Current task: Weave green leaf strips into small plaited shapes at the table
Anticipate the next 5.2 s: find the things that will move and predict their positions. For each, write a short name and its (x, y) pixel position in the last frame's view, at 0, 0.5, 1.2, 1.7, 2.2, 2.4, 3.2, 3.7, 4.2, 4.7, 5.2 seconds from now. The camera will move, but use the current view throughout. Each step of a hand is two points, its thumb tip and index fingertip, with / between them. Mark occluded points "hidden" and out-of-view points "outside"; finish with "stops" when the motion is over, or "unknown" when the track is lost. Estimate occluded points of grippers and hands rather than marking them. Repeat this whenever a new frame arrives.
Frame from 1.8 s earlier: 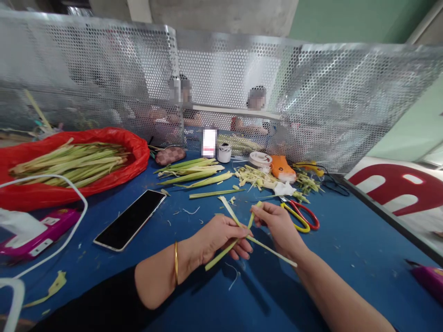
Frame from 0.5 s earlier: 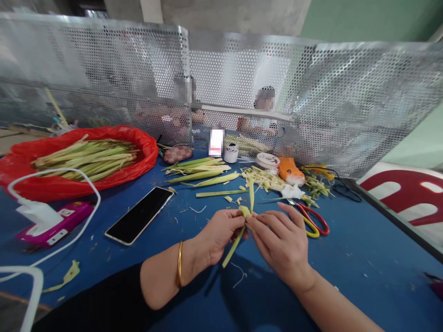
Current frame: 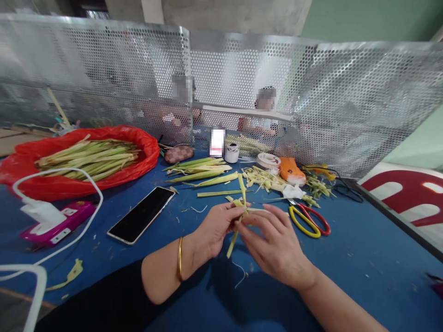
woven green leaf strips: (242, 208) (254, 221) (247, 214) (254, 223) (253, 219) (255, 218) (249, 215) (250, 217) (251, 219) stops
left hand: (252, 210)/(252, 208) (260, 223)/(264, 226) (257, 220)/(254, 220) (254, 235)/(259, 241) (258, 230)/(258, 225) (255, 225)/(253, 222) (248, 220)/(244, 212) (250, 226)/(246, 216) (252, 225)/(245, 220) (255, 224)/(245, 218) (256, 225)/(249, 220)
right hand: (248, 233)/(235, 228) (258, 211)/(263, 222) (254, 225)/(246, 230) (263, 214)/(264, 221) (259, 214)/(263, 222) (259, 211)/(264, 220) (261, 214)/(254, 217) (253, 212)/(254, 222) (253, 215)/(255, 224) (256, 220)/(259, 228) (254, 222)/(258, 229)

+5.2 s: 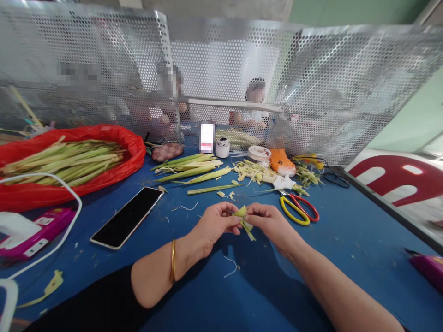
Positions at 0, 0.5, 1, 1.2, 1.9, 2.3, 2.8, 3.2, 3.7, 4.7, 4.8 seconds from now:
woven green leaf strips: (242, 215) (240, 209) (244, 212) (248, 226) (253, 231) (246, 221) (246, 225) (247, 223) (226, 195) (233, 199) (232, 199)
left hand: (246, 220)/(238, 214) (241, 213)/(235, 208) (246, 220)/(248, 223) (246, 231)/(248, 235) (256, 241)/(251, 244) (255, 226)/(254, 227) (262, 236)/(255, 244) (262, 237)/(256, 240) (238, 201)/(241, 198) (243, 204)/(249, 203) (241, 201)/(247, 204)
right hand: (243, 216)/(248, 223) (245, 211)/(246, 211) (249, 206)/(247, 204) (246, 211)/(249, 218) (248, 203)/(248, 207) (244, 210)/(250, 216) (247, 204)/(255, 215) (245, 206)/(252, 215) (252, 196)/(251, 204) (236, 214)/(244, 226) (237, 218)/(248, 227)

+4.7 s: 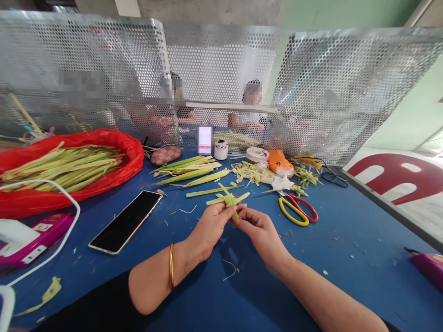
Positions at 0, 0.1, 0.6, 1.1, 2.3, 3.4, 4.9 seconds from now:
woven green leaf strips: (230, 201) (230, 201) (228, 201) (228, 208) (246, 253) (247, 255) (245, 235)
left hand: (241, 206)/(247, 205) (239, 204)/(246, 206) (233, 200)/(239, 205) (245, 214)/(241, 213) (259, 251)/(249, 273) (260, 254)/(261, 267) (254, 227)/(256, 242)
right hand: (234, 217)/(243, 229) (236, 221)/(246, 230) (229, 233)/(232, 241) (240, 216)/(245, 229) (241, 217)/(245, 228) (238, 219)/(243, 229) (244, 209)/(244, 217)

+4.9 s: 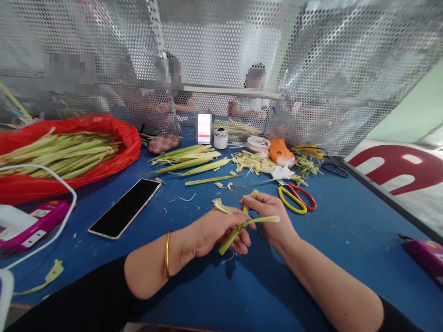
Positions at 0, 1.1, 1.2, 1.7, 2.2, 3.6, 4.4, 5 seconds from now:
woven green leaf strips: (243, 221) (232, 191) (231, 191) (229, 191) (229, 195) (227, 196) (239, 211) (240, 214)
left hand: (252, 214)/(254, 228) (241, 195)/(243, 186) (238, 194)/(241, 187) (235, 193)/(236, 187) (241, 200)/(241, 197) (239, 196)/(235, 200) (248, 211)/(247, 222) (252, 215)/(249, 224)
right hand: (243, 196)/(243, 204) (232, 208)/(236, 227) (232, 209)/(236, 229) (231, 212)/(236, 229) (235, 207)/(240, 223) (230, 219)/(230, 234) (241, 197)/(248, 210) (240, 197)/(249, 210)

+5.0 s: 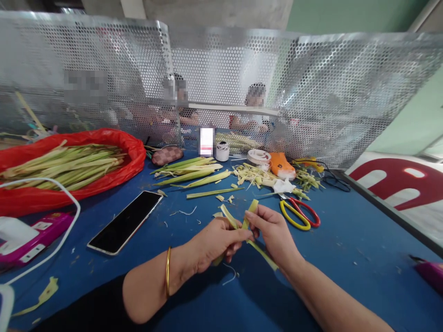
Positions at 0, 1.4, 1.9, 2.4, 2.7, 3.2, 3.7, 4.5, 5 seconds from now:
woven green leaf strips: (244, 231) (241, 224) (234, 213) (229, 201) (237, 206) (235, 210) (233, 211) (229, 212) (234, 212)
left hand: (256, 232)/(253, 241) (246, 211)/(250, 232) (246, 214)/(241, 225) (228, 198)/(239, 197) (239, 210)/(245, 202) (238, 213)/(242, 207) (230, 205)/(238, 208) (232, 211)/(235, 209) (235, 202)/(244, 212)
right hand: (244, 212)/(253, 226) (263, 201)/(254, 201) (238, 227)/(247, 247) (263, 198)/(254, 210) (233, 222)/(234, 235) (233, 226)/(240, 242) (239, 218)/(232, 221) (245, 214)/(243, 224) (248, 217)/(240, 218)

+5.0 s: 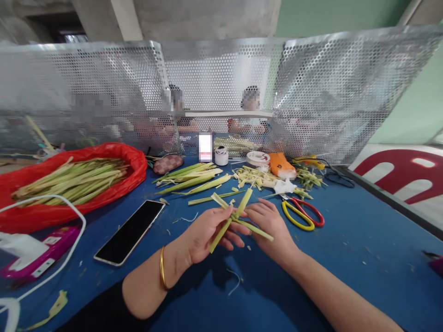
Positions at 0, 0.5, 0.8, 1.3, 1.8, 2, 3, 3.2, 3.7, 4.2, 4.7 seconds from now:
woven green leaf strips: (234, 217) (231, 210) (233, 217) (239, 229) (243, 244) (245, 249) (236, 218) (234, 216) (230, 216) (225, 206) (234, 215)
left hand: (233, 207)/(243, 216) (238, 213)/(237, 214) (239, 218)/(238, 218) (242, 235)/(245, 232) (247, 247)/(251, 249) (258, 249)/(256, 258) (239, 214)/(245, 220) (236, 214)/(241, 218) (233, 214)/(234, 215) (225, 203)/(227, 203) (237, 212)/(242, 212)
right hand: (248, 220)/(240, 222) (238, 223)/(246, 237) (238, 233)/(246, 249) (244, 213)/(248, 227) (247, 213)/(246, 212) (238, 227)/(242, 237) (260, 198)/(250, 201) (241, 225)/(244, 240) (240, 222)/(245, 239) (254, 201)/(248, 209) (248, 208)/(250, 219)

